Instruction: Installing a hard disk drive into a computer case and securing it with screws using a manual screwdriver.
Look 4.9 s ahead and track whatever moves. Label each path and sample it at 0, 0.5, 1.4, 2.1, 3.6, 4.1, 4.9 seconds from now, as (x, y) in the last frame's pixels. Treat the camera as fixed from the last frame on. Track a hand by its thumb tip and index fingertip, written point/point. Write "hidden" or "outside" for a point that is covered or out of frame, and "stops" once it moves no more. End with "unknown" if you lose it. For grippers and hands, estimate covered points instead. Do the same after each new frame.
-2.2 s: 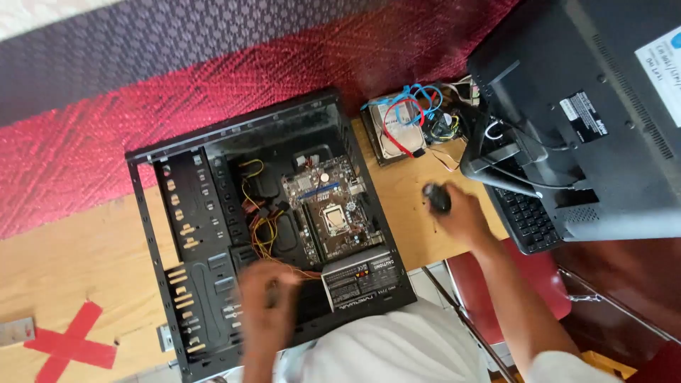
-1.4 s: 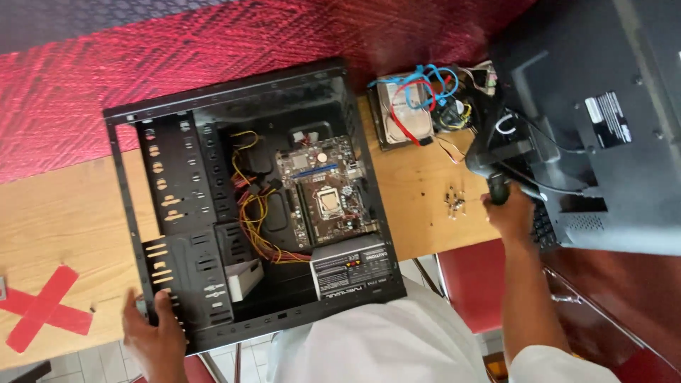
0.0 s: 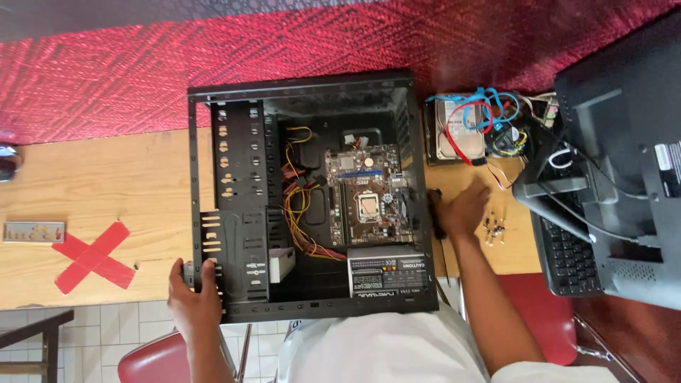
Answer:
hard disk drive: (458, 131) (471, 118) (546, 139) (352, 298) (325, 284) (354, 269) (443, 229)
left hand: (207, 261)/(180, 261) (208, 262)/(181, 261) (207, 262)/(179, 259) (320, 298)/(324, 258) (301, 296)/(287, 259) (282, 270)/(278, 236) (331, 188)/(285, 165)
right hand: (432, 189)/(477, 177) (440, 143)/(502, 112) (585, 129)/(555, 127) (417, 336)/(369, 278) (331, 329)/(344, 270) (393, 301)/(351, 278) (430, 258)/(441, 241)

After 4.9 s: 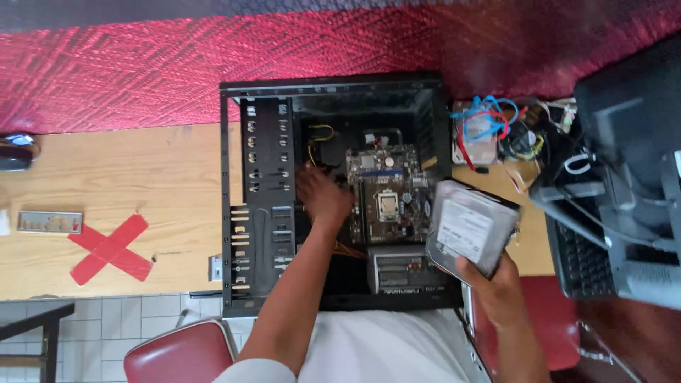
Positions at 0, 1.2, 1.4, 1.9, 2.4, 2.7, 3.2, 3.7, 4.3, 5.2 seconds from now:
hard disk drive: (470, 231) (320, 164) (320, 165) (307, 164) (306, 163) (308, 164) (301, 162) (306, 158) (301, 158) (307, 157)
yellow, red and black power wire bundle: (328, 207) (320, 210) (321, 214) (317, 214) (316, 210) (319, 212) (313, 211) (326, 242) stops
left hand: (350, 189)/(307, 166) (364, 206)/(349, 186) (361, 200)/(348, 186) (358, 201)/(350, 195) (368, 206)/(356, 194) (375, 213)/(360, 198) (379, 210)/(361, 190) (314, 188)/(315, 168) stops
right hand: (459, 259)/(467, 243) (326, 173)/(322, 157) (327, 175)/(321, 158) (305, 175)/(300, 156) (302, 173)/(299, 153) (306, 172)/(303, 155) (300, 172)/(301, 164) (311, 170)/(302, 155) (308, 173)/(298, 158) (313, 168)/(298, 156)

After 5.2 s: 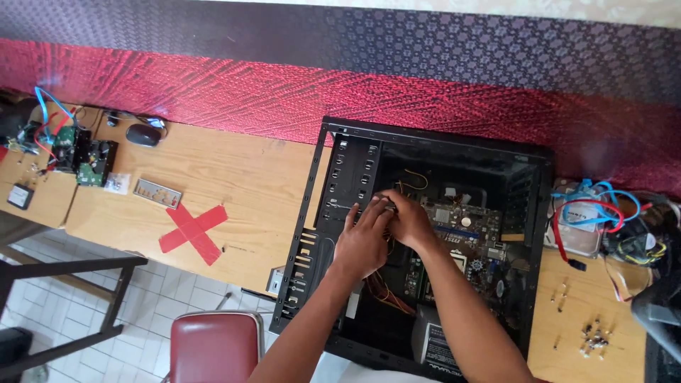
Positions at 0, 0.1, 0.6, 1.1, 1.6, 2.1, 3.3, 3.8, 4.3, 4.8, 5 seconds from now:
green-handled screwdriver: hidden hidden hidden hidden hidden (525, 301) (533, 302) (653, 373) (588, 295) (580, 288) (580, 289)
left hand: (380, 238)/(391, 212) (381, 238)/(390, 211) (382, 242)/(390, 206) (382, 249)/(391, 205) (389, 246)/(392, 204) (380, 248)/(393, 210) (391, 245)/(398, 202) stops
right hand: (388, 214)/(376, 199) (386, 216)/(377, 200) (384, 212)/(386, 191) (537, 256)/(532, 223) outside/(603, 372) (510, 307)/(526, 297) (530, 307)/(529, 295) (614, 345)/(629, 355) (571, 304)/(582, 302) (562, 295)/(580, 295) (561, 300)/(579, 298)

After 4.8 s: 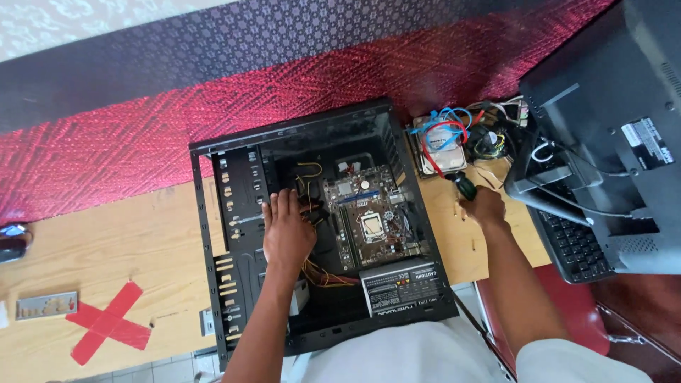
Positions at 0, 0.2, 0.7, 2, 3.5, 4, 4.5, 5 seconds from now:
green-handled screwdriver: (468, 191) (470, 193) (481, 196) (522, 221) (471, 214) (507, 253) (418, 261) (476, 247)
small metal screw: hidden hidden hidden hidden hidden (443, 264) (373, 287) (327, 276)
left hand: (305, 226)/(293, 193) (305, 227)/(293, 193) (303, 227)/(294, 193) (302, 223)/(296, 199) (306, 223)/(297, 193) (388, 278)/(400, 248) (367, 288)/(363, 285) (323, 283)/(319, 265)
right hand: (460, 204)/(472, 198) (461, 207)/(473, 200) (465, 211)/(471, 211) (484, 216)/(508, 221) (473, 225)/(477, 218) (455, 269)/(484, 266) (402, 274)/(385, 287) (483, 258)/(470, 233)

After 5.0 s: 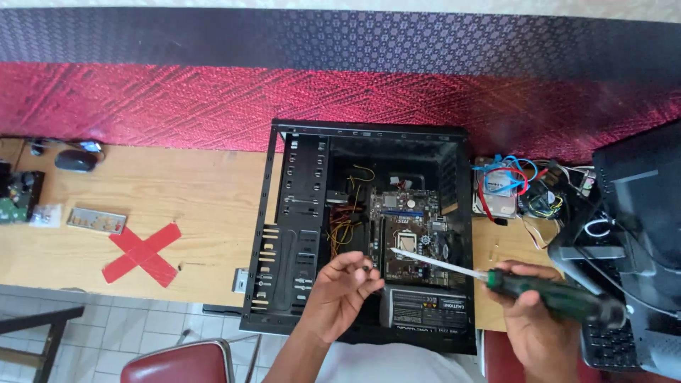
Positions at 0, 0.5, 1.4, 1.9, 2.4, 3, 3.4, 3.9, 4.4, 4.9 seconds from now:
green-handled screwdriver: (521, 287) (518, 297) (455, 317) (443, 317) (442, 298) (477, 252) (456, 228) (401, 179) (380, 175) (376, 174)
small metal screw: (367, 269) (382, 266) hidden hidden hidden (428, 230) (384, 201) (321, 173) (311, 179) (308, 179)
left hand: (362, 274)/(363, 257) (376, 269)/(377, 258) (488, 319)/(506, 332) (409, 366)/outside (396, 309)/(406, 278) (367, 236)/(368, 188) (368, 234)/(366, 195) (366, 226)/(359, 199) stops
right hand: (528, 299)/(517, 273) (519, 304)/(506, 280) (475, 308)/(442, 307) (463, 320)/(427, 299) (461, 297)/(435, 278) (491, 257)/(482, 245) (478, 231)/(473, 226) (409, 177)/(422, 169) (376, 178)/(396, 162) (370, 177)/(389, 160)

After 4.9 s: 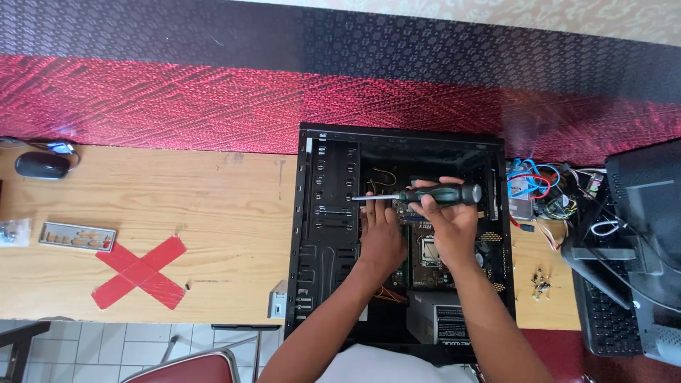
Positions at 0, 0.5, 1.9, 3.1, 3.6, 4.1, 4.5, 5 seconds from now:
green-handled screwdriver: (428, 195) (392, 187) (388, 184) (370, 186) (368, 186) (378, 189) (378, 189) (381, 194)
small metal screw: (351, 199) (352, 200) (378, 215) (358, 219) (364, 217) (364, 219) (366, 218) (370, 224)
left hand: (398, 238)/(390, 215) (399, 239)/(388, 206) (395, 233)/(386, 214) (397, 237)/(387, 206) (401, 237)/(390, 201) (398, 238)/(390, 198) (397, 238)/(389, 201) (396, 235)/(391, 196)
right hand: (423, 199)/(441, 180) (384, 200)/(385, 166) (373, 195)/(394, 181) (356, 188)/(367, 170) (361, 191)/(366, 166) (383, 195)/(375, 172) (362, 190)/(370, 169) (379, 199)/(371, 180)

